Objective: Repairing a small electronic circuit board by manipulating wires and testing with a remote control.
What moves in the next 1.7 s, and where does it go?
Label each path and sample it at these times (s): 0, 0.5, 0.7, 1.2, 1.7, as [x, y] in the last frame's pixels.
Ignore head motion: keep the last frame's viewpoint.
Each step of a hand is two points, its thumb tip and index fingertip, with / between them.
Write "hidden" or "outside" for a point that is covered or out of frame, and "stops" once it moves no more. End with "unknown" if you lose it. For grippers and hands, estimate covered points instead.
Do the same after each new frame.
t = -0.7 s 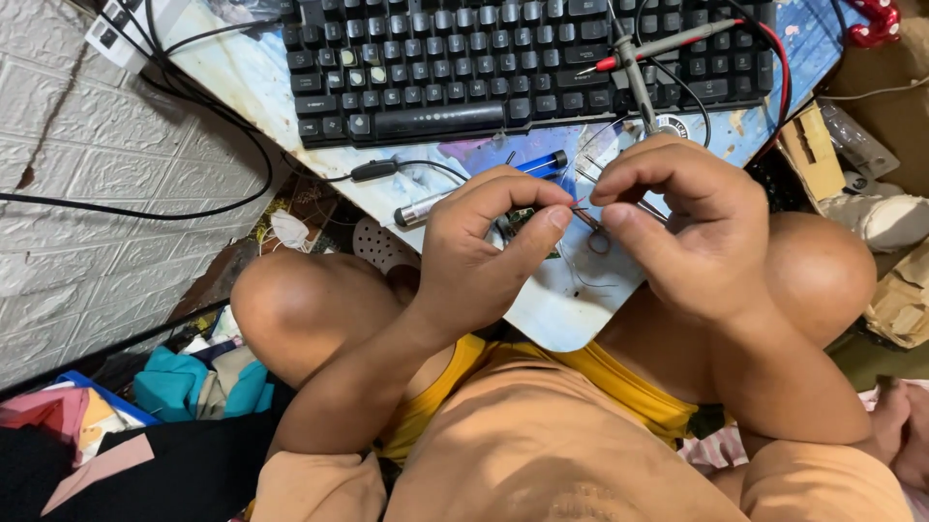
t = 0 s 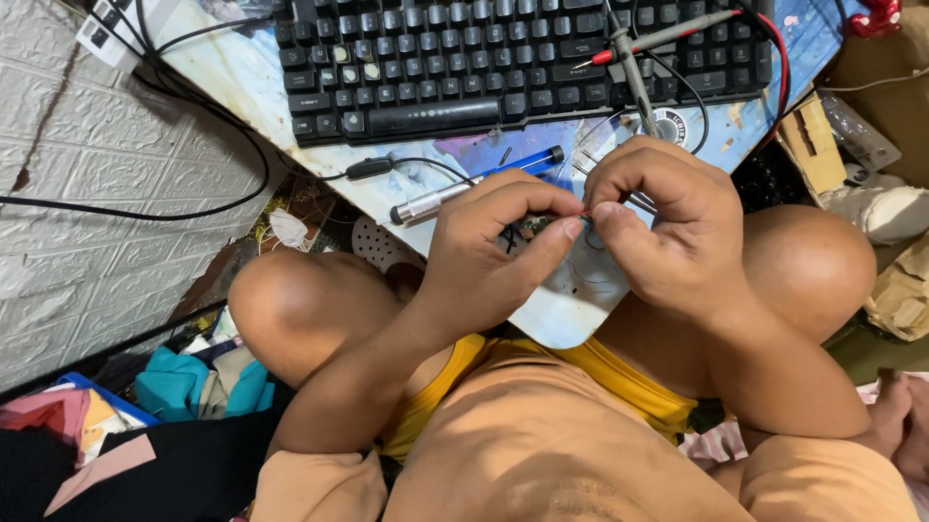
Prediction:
small green circuit board with wires: [534, 226] [551, 182] [550, 177] [547, 210] [538, 212]
left hand: [574, 222]/[576, 214] [550, 207]/[569, 204] [542, 201]/[576, 206] [523, 217]/[560, 163] [505, 192]/[526, 172]
right hand: [599, 196]/[604, 214] [648, 178]/[626, 162] [592, 208]/[606, 183] [568, 220]/[572, 205] [572, 210]/[591, 201]

